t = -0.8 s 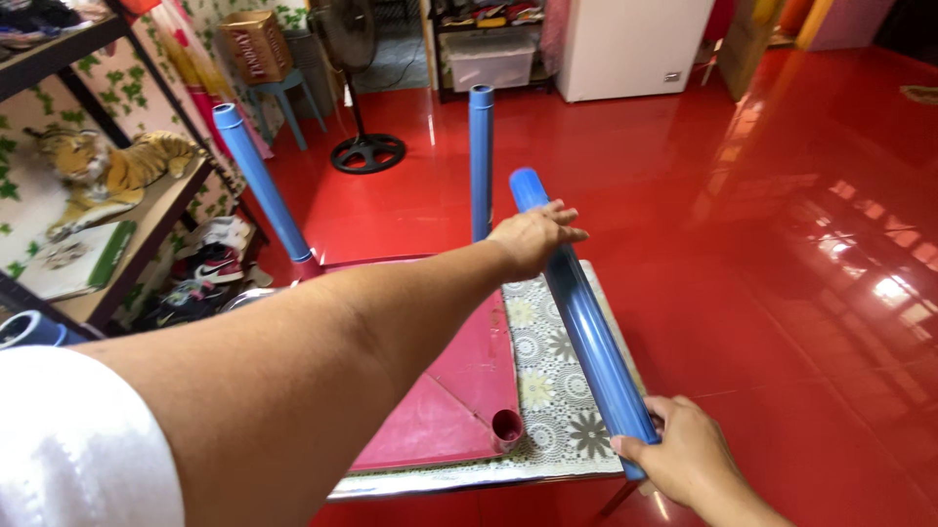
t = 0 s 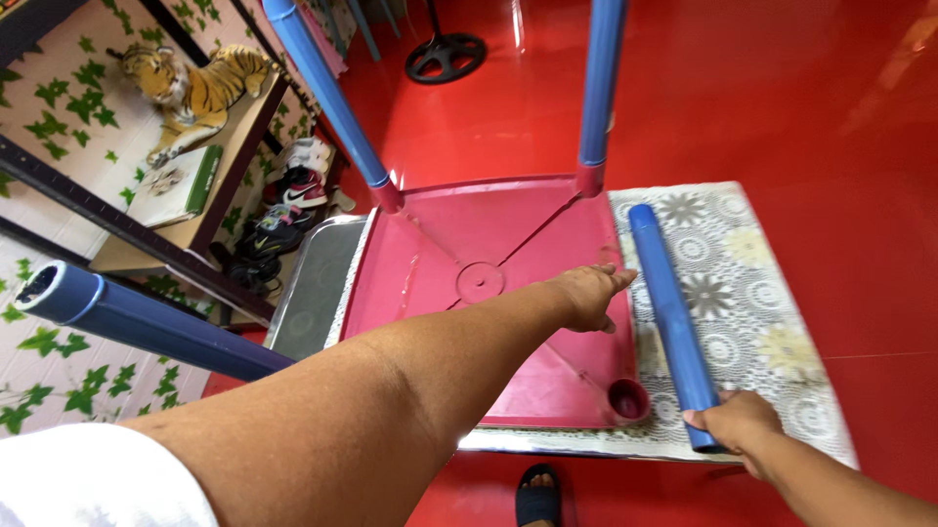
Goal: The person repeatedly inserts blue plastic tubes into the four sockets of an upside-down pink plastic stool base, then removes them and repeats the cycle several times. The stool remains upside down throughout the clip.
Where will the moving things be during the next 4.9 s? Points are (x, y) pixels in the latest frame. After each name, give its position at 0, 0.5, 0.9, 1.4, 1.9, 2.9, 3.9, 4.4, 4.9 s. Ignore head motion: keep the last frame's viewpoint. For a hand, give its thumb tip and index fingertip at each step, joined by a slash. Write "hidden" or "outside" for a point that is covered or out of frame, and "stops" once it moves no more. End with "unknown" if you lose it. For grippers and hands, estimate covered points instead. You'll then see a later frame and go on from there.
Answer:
blue plastic tube: (673, 325) (656, 317) (649, 306) stops
blue plastic tube: (601, 70) (601, 70) (601, 70) (601, 70) (595, 11) (597, 42) (599, 30) (602, 25) (604, 24)
left hand: (608, 332)/(632, 269) (576, 324)/(593, 268) (587, 286)/(597, 233) (611, 127)/(594, 79) (599, 140)/(584, 118) (634, 64)/(616, 40) (627, 66)/(609, 50) (628, 55)/(609, 46) (631, 55)/(615, 41)
right hand: (687, 416)/(708, 406) (667, 415)/(684, 408) (677, 386)/(703, 358) (651, 67)/(685, 28) outside (613, 14)/(628, 9) (613, 3)/outside outside outside

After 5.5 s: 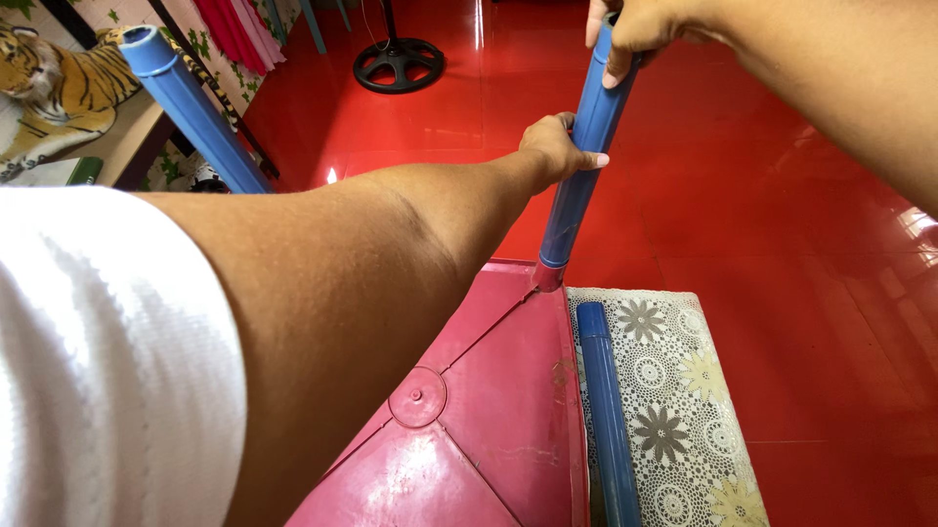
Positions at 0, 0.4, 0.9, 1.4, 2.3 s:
blue plastic tube: (586, 146) (586, 147) (600, 96) (678, 156) (671, 451)
left hand: (605, 164)/(574, 125) (605, 163)/(576, 123) (625, 120)/(595, 74) (635, 195)/(666, 131) (595, 481)/(627, 391)
right hand: (611, 82)/(598, 46) (614, 78)/(596, 40) (647, 3)/outside (824, 200)/(872, 129) outside

